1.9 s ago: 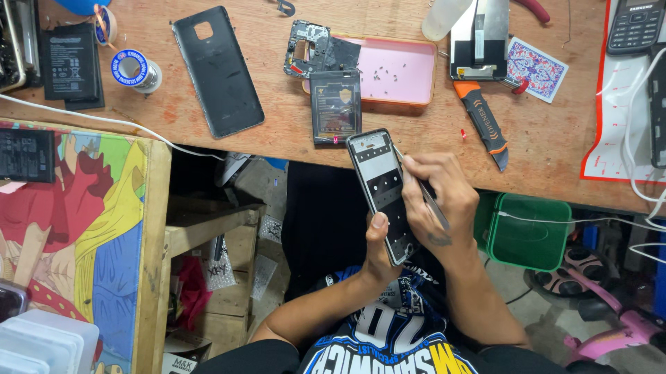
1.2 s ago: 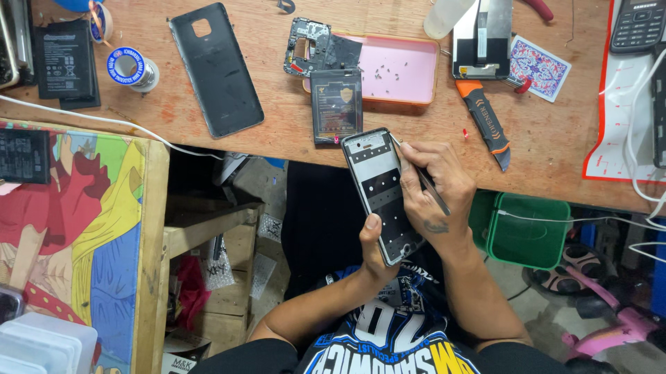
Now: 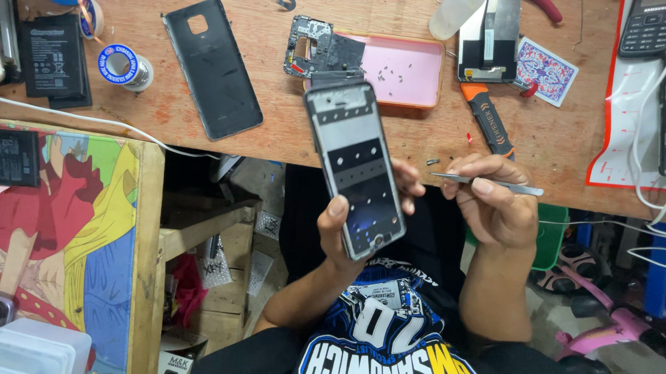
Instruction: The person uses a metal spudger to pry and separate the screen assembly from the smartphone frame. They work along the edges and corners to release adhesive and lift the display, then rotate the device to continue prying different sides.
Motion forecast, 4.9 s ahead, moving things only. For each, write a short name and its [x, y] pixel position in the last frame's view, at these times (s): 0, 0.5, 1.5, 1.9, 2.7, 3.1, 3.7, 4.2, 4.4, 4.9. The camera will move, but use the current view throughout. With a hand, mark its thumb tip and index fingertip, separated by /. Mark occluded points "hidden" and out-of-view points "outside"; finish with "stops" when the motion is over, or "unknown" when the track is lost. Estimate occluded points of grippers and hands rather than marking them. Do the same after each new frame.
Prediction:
smartphone frame: [357, 169] [338, 162] [289, 185] [267, 189] [253, 192] [267, 193] [259, 194] [376, 198] [372, 199] [380, 209]
metal tweezers (pry tool): [489, 184] [501, 191] [468, 183] [428, 177] [399, 202] [373, 213] [374, 203] [447, 144] [447, 148] [456, 169]
left hand: [335, 200]/[397, 165] [310, 196]/[382, 163] [286, 228]/[333, 169] [261, 231]/[309, 167] [250, 235]/[298, 171] [260, 237]/[312, 176] [254, 238]/[309, 175] [346, 223]/[409, 215] [309, 206]/[398, 204] [407, 195]/[400, 154]
right hand: [483, 188]/[468, 178] [489, 189]/[477, 179] [442, 176]/[452, 153] [405, 184]/[412, 155] [368, 200]/[367, 182] [359, 214]/[354, 197] [354, 201]/[353, 184] [418, 164]/[424, 133] [421, 166]/[434, 141] [432, 181]/[446, 159]

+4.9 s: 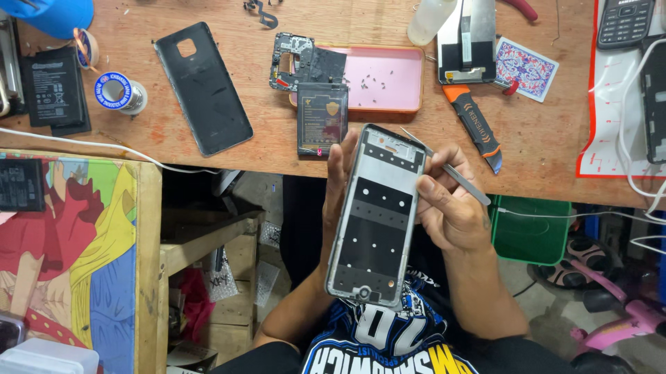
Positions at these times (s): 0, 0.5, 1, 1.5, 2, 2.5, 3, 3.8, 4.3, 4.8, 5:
smartphone frame: [376, 213] [428, 212] [354, 212] [356, 203] [367, 208] [364, 208] [349, 206] stops
metal tweezers (pry tool): [448, 169] [471, 176] [462, 178] [463, 187] [449, 200] [446, 197] [446, 209] [436, 205] [434, 204] [442, 205] [441, 209]
left hand: [401, 198]/[390, 158] [438, 251]/[377, 154] [412, 206]/[355, 150] [399, 190]/[352, 142] [402, 194]/[360, 155] [401, 195]/[358, 155] [397, 194]/[353, 146] stops
right hand: [426, 183]/[438, 160] [460, 190]/[466, 171] [450, 179]/[443, 155] [438, 173]/[441, 160] [426, 179]/[421, 170] [423, 176]/[420, 167] [422, 188]/[422, 179] [406, 181]/[408, 169] [405, 182]/[407, 176] [415, 183]/[416, 173] [415, 189]/[418, 181]

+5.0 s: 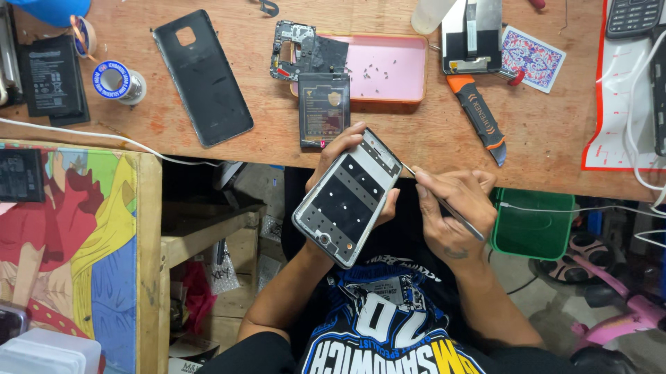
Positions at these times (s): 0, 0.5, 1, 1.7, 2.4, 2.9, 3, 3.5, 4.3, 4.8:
metal tweezers (pry tool): [443, 203] [440, 207] [425, 197] [421, 183] [444, 207] [441, 203] [442, 207] [427, 191] [429, 173] [431, 187]
right hand: [417, 182]/[420, 174] [417, 187]/[419, 183] [401, 173]/[403, 165] [396, 165]/[398, 156] [422, 185]/[424, 180] [417, 181]/[418, 177] [420, 186]/[420, 182] [400, 167]/[402, 160] [401, 156]/[404, 147] [405, 171]/[407, 158]

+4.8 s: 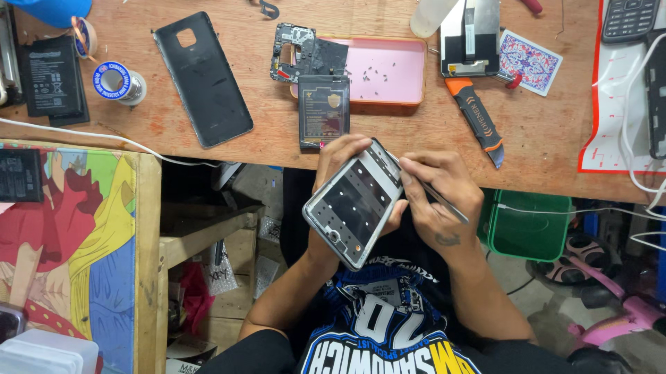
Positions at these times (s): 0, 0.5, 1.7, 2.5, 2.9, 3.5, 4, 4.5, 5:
smartphone frame: [355, 203] [349, 216] [343, 203] [345, 202] [347, 204] [335, 195] [329, 186] [338, 177] [341, 181]
metal tweezers (pry tool): [429, 189] [433, 204] [430, 186] [435, 189] [433, 188] [459, 198] [467, 186] [469, 190] [475, 211]
left hand: [401, 201]/[363, 143] [399, 221]/[361, 169] [390, 212]/[355, 157] [392, 212]/[356, 157] [395, 212]/[361, 161] [377, 222]/[359, 160] [358, 217]/[367, 150] [347, 209]/[388, 152] [386, 222]/[371, 146]
right hand: [404, 173]/[406, 160] [409, 180]/[414, 177] [407, 170]/[412, 162] [410, 171]/[417, 165] [409, 171]/[413, 164] [435, 187]/[437, 181] [462, 186]/[450, 174] [464, 193]/[450, 181] [459, 199]/[446, 191]

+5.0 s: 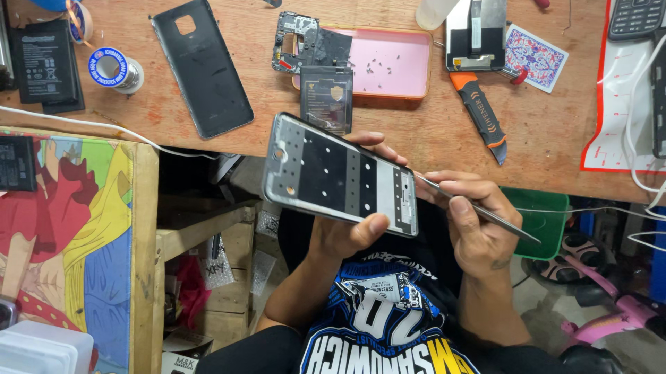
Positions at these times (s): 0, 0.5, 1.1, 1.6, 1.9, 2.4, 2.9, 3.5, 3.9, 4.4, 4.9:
smartphone frame: [341, 176] [356, 216] [340, 198] [333, 187] [338, 183] [331, 183] [326, 170] [340, 177] [314, 174] [322, 172] [322, 180]
metal tweezers (pry tool): [476, 208] [470, 219] [466, 210] [481, 199] [479, 195] [481, 190] [480, 213] [470, 208] [483, 210] [468, 227] [467, 230]
left hand: [386, 218]/[373, 141] [417, 242]/[378, 160] [391, 233]/[370, 153] [371, 222]/[368, 143] [348, 213]/[382, 149] [337, 214]/[377, 163] [347, 206]/[370, 139] [341, 198]/[387, 154] [324, 201]/[359, 150] [338, 197]/[364, 138] [351, 211]/[362, 143]
right hand: [459, 196]/[447, 187] [445, 197]/[440, 190] [440, 194]/[441, 187] [469, 200]/[455, 180] [465, 192]/[451, 176] [465, 191]/[457, 181] [459, 203]/[446, 190] [440, 205]/[448, 192] [455, 210]/[460, 195] [443, 211]/[445, 206] [441, 208]/[442, 206]

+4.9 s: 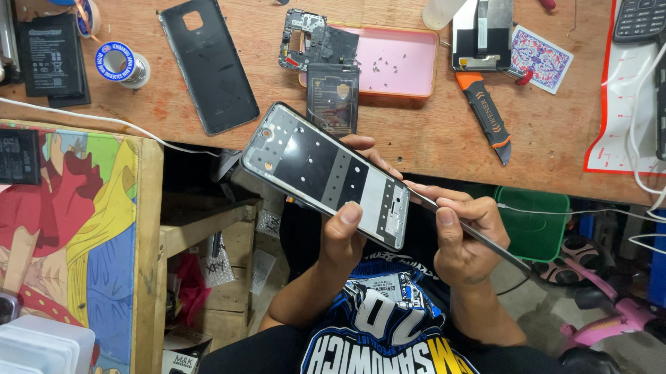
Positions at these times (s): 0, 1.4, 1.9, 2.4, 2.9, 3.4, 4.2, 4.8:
smartphone frame: [326, 178] [355, 183] [370, 192] [370, 187] [377, 188] stops
metal tweezers (pry tool): [469, 230] [453, 230] [453, 194] [441, 215] [438, 202] [440, 224] [435, 219] [439, 226]
left hand: [356, 209]/[366, 142] [368, 206]/[392, 162] [378, 214]/[405, 183] [362, 189]/[401, 178] [365, 187]/[406, 191] [368, 188]/[408, 191] [374, 190]/[413, 191] [371, 189]/[408, 193]
right hand: [444, 208]/[445, 206] [426, 204]/[433, 207] [423, 181]/[426, 181] [411, 192]/[420, 188] [406, 183]/[416, 177] [424, 203]/[429, 201] [417, 196]/[423, 193] [419, 202]/[425, 198]

